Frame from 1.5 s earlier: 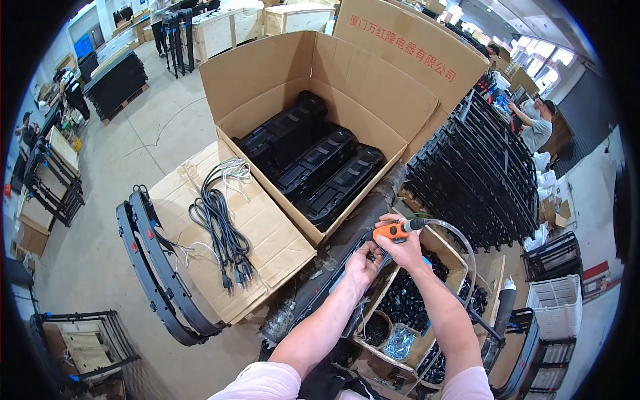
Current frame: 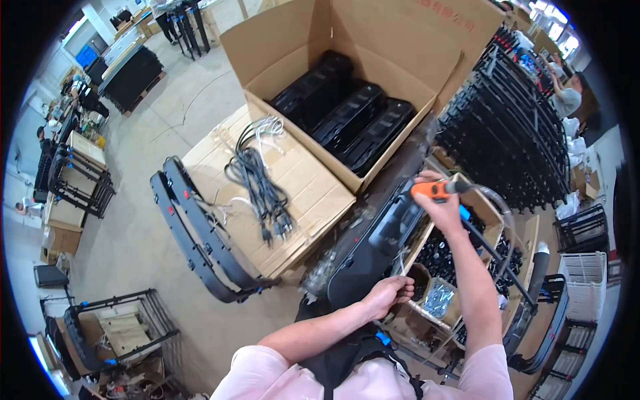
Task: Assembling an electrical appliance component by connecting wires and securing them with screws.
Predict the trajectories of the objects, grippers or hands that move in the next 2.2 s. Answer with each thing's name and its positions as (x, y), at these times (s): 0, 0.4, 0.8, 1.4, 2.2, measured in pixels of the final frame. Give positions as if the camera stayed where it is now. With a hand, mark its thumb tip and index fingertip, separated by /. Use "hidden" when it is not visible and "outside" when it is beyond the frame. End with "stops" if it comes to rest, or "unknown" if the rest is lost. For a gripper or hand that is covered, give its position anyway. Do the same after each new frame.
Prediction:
orange pneumatic screwdriver: (434, 189) (481, 290) outside (401, 340) (423, 334)
left hand: (405, 278)/(413, 281) (396, 287)/(404, 296) (405, 302)/(405, 310) (395, 336)/(377, 328) (396, 331)/(380, 326)
right hand: (420, 191)/(425, 173) (469, 290)/(482, 272) outside/(464, 394) (408, 344)/(406, 341) (453, 323)/(449, 318)

